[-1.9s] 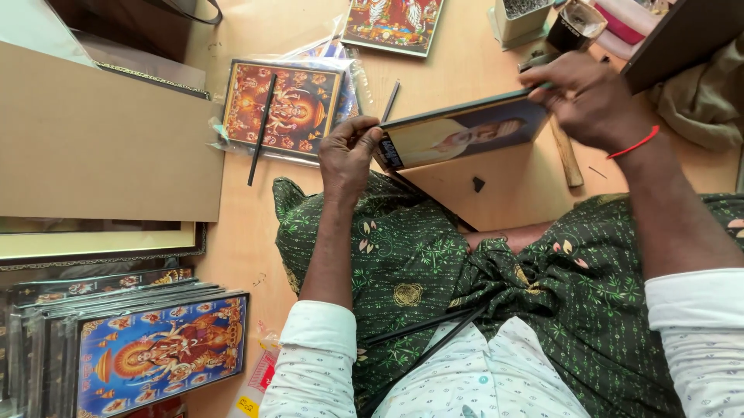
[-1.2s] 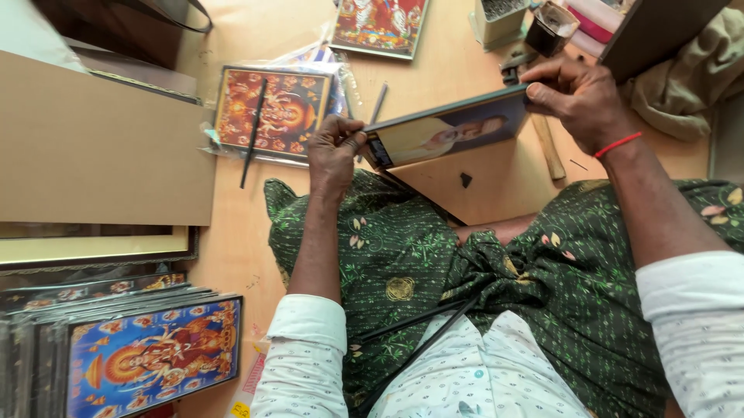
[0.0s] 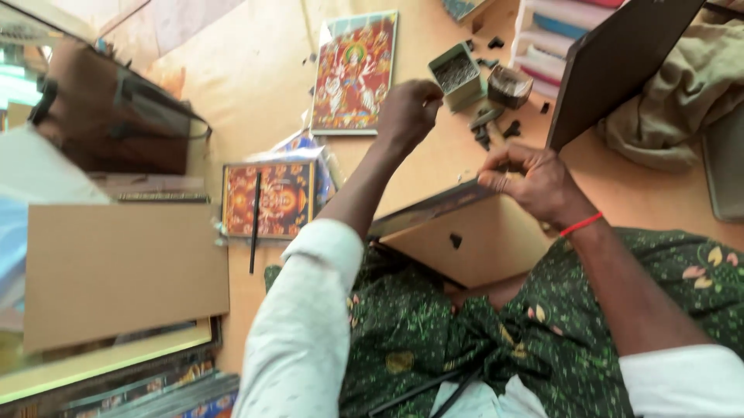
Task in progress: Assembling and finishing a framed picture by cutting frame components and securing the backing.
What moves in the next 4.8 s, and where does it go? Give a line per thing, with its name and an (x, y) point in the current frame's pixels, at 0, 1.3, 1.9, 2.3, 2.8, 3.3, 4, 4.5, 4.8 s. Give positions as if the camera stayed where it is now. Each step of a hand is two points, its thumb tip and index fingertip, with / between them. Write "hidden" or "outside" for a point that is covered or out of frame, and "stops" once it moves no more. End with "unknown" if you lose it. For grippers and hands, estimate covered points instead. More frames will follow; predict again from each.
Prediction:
portrait picture of a man: (432, 209) (417, 226) (444, 217) (441, 219) (457, 209) (471, 199) (432, 211) (434, 218) (435, 209)
left hand: (439, 99)/(440, 95) (407, 110)/(403, 113) (327, 246)/(329, 246) (314, 254)/(320, 240) (346, 257)/(344, 240) (378, 261)/(380, 259) (379, 264)/(377, 260) (404, 246)/(397, 245) (408, 199)/(405, 200)
right hand: (483, 180)/(486, 174) (482, 198)/(483, 193) (506, 183)/(509, 189) (512, 181)/(517, 184) unknown

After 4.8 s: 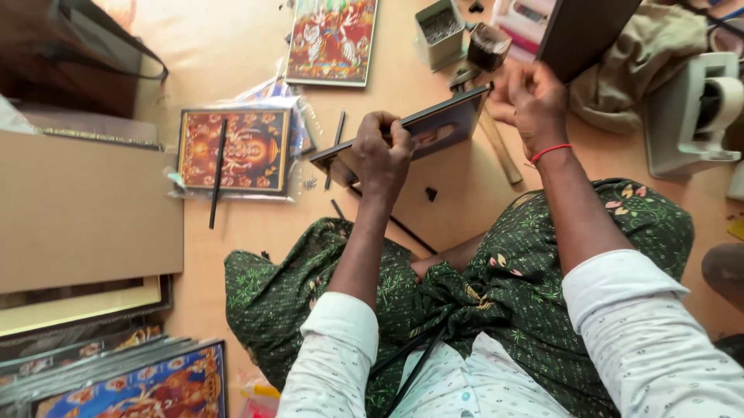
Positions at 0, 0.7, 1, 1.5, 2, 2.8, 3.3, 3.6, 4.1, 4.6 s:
portrait picture of a man: (421, 132) (414, 139) (408, 141) (407, 141) (405, 141) (407, 143) (402, 141) (404, 136) (366, 128) (392, 162)
wooden-handled hammer: (493, 137) (507, 95) (473, 110) (445, 119) (441, 133) (454, 129) (480, 142) (500, 180) (497, 188) (497, 188)
long black frame strip: (409, 233) (409, 233) (409, 233) (409, 233) (409, 233) (409, 233) (409, 233) (409, 233) (409, 233) (395, 213)
left hand: (396, 121)/(393, 123) (393, 123)/(391, 123) (392, 124)/(391, 123) (393, 123)/(389, 122) (392, 122)/(388, 121) (387, 132)/(374, 111) (389, 127)/(382, 112) (386, 121)/(384, 116) (336, 187)/(321, 176) (372, 212)/(375, 207)
right hand: (509, 71)/(507, 76) (514, 124)/(515, 113) (516, 153)/(512, 106) (490, 168)/(476, 134) (490, 174)/(474, 141) (493, 175)/(474, 139) (522, 172)/(511, 138) (536, 179)/(532, 162) (411, 130)/(427, 116) (421, 152)/(427, 135)

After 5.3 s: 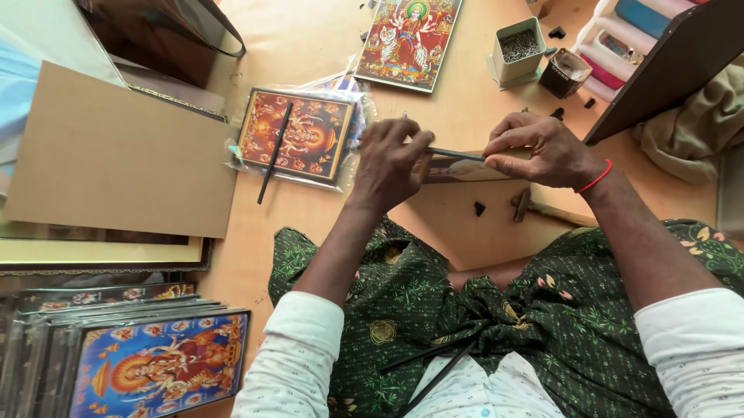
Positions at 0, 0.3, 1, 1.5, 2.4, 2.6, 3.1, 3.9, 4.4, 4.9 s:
portrait picture of a man: (456, 167) (455, 166) (460, 162) (473, 157) (473, 142) (474, 139) (464, 146) (445, 155) (479, 138) (487, 136)
long black frame strip: (451, 153) (481, 136) (452, 141) (482, 151) (468, 78) (460, 95) (596, 57) (455, 101) (371, 151) (391, 132)
left hand: (426, 154)/(429, 139) (399, 162)/(396, 148) (397, 152)/(395, 142) (396, 141)/(394, 131) (390, 106)/(390, 101) (390, 114)/(390, 107) (397, 135)/(396, 125) (395, 140)/(395, 132) (390, 136)/(395, 127) (391, 133)/(393, 123)
right hand: (493, 166)/(487, 156) (497, 153)/(494, 143) (516, 148)/(519, 137) (561, 124)/(564, 119) (570, 88)/(573, 85) (570, 93)/(574, 87) (720, 64)/(715, 78) (484, 127)/(488, 119) (392, 145)/(385, 122) (403, 162)/(388, 119)

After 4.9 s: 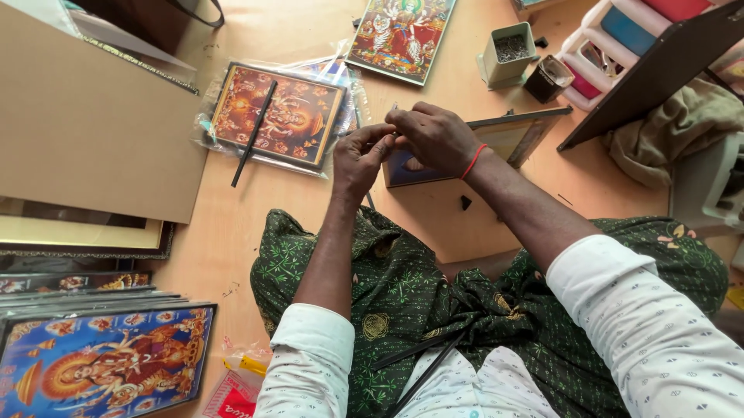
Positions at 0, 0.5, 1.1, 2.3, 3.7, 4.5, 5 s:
portrait picture of a man: (488, 145) (467, 152) (470, 154) (468, 153) (456, 158) stops
long black frame strip: (482, 122) (475, 127) (478, 128) (475, 128) (454, 134) stops
left hand: (390, 136)/(391, 126) (395, 134)/(393, 132) (396, 140)/(394, 131) (406, 141)/(399, 131) (396, 144)/(386, 123) (337, 177)/(344, 166) (344, 185)/(348, 182)
right hand: (402, 166)/(391, 120) (554, 124)/(550, 114) (554, 120)/(552, 113) (548, 121)/(548, 114) (501, 159)/(492, 141) stops

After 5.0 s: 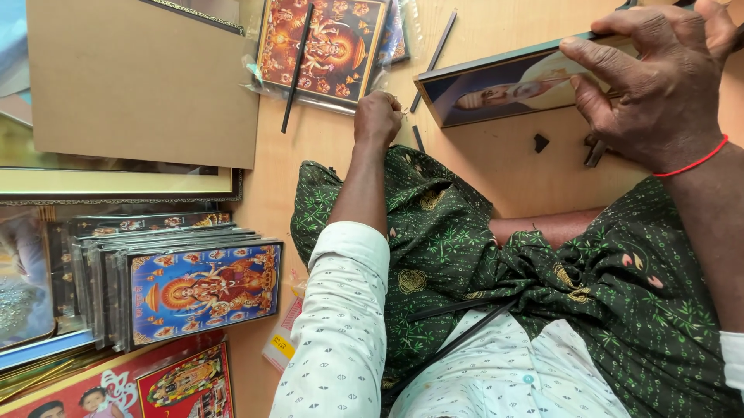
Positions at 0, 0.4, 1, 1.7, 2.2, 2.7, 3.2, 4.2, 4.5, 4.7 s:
portrait picture of a man: (525, 86) (523, 87) (533, 94) (556, 87) (561, 89) (565, 90) (557, 92) (560, 86) (559, 86) (553, 88)
wooden-handled hammer: (598, 151) (598, 151) (598, 151) (598, 151) (598, 151) (624, 155) (702, 143) (632, 67) (638, 61) (635, 69)
long black frame strip: (529, 52) (526, 53) (541, 59) (560, 56) (567, 57) (569, 62) (563, 62) (557, 58) (563, 57) (556, 58)
left hand: (394, 115)/(400, 111) (403, 107)/(406, 104) (403, 100)/(398, 96) (539, 52)/(535, 52) (538, 58)/(534, 58) (547, 63)/(546, 64) (541, 62)/(543, 61) (541, 60)/(539, 56) (544, 63)/(542, 57) (540, 67)/(523, 20)
right hand: (598, 89)/(588, 65) (591, 92)/(581, 67) (593, 87)/(580, 66) (600, 89)/(581, 59) (646, 77)/(644, 48) (645, 163)/(638, 149) outside/(701, 114) (667, 130)/(651, 60) (661, 130)/(648, 65) (665, 131)/(664, 66)

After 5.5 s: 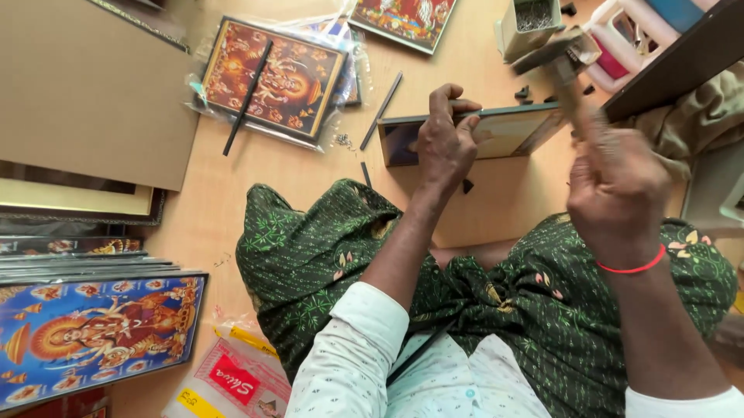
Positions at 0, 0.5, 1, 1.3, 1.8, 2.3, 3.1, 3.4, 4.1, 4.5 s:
portrait picture of a man: (479, 134) (482, 132) (491, 139) (489, 140) (545, 104) (504, 109) (537, 133) (508, 124) (507, 133) (506, 134)
wooden-handled hammer: (575, 104) (550, 117) (551, 182) (540, 182) stops
long black frame strip: (482, 113) (486, 110) (502, 119) (500, 124) hidden hidden hidden hidden hidden hidden
short black frame strip: (381, 111) (381, 111) (381, 111) (381, 111) (381, 111) (371, 54) (596, 70) (597, 94) (659, 82) (615, 89)
left hand: (471, 116)/(460, 90) (466, 118)/(459, 90) (454, 146)/(440, 128) (413, 135)/(410, 126) (378, 65)/(378, 68) (372, 62)/(370, 61) (507, 119)/(504, 97) (447, 106)/(445, 81) (454, 111)/(452, 93) (452, 115)/(452, 96)
right hand: (580, 155)/(574, 107) (567, 155)/(552, 111) (581, 187)/(560, 166) (540, 160)/(541, 144) (599, 108)/(610, 93) (568, 101)/(573, 100) (588, 43)/(585, 37) (635, 42)/(621, 23) (700, 55)/(701, 69) (661, 59)/(667, 64)

